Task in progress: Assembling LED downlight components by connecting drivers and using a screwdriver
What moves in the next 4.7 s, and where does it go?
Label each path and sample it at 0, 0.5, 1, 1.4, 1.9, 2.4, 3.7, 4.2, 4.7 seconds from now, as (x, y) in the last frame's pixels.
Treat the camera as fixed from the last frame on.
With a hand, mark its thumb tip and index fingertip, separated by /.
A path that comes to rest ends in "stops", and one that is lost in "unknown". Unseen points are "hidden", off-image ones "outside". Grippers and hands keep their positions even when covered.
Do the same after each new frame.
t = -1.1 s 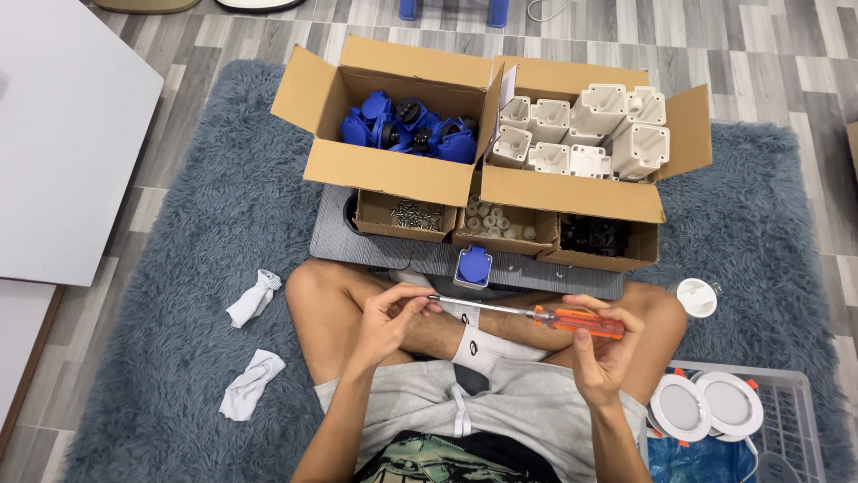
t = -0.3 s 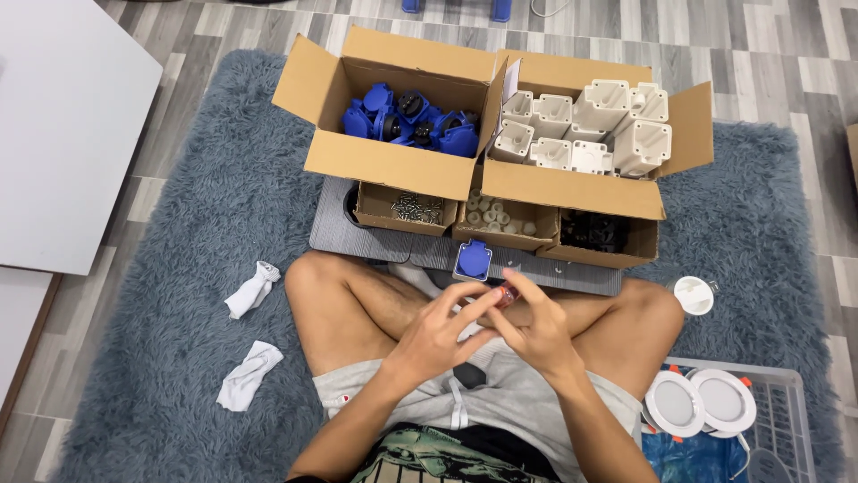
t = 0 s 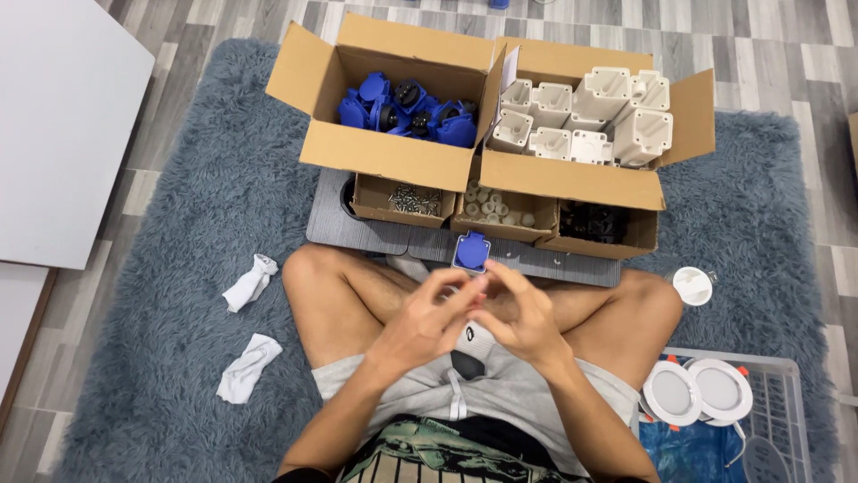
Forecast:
orange-handled screwdriver: (476, 297) (406, 240) (448, 234) (458, 238) (456, 249) (466, 255) stops
left hand: (471, 305)/(483, 279) (418, 246)/(382, 207) (461, 247)/(447, 203) (472, 247)/(473, 218) (482, 264)/(475, 224) (469, 261)/(488, 231) (482, 261)/(481, 221) (481, 266)/(482, 223) (477, 268)/(481, 224)
right hand: (469, 310)/(490, 265) (461, 270)/(476, 248) (463, 271)/(475, 252) stops

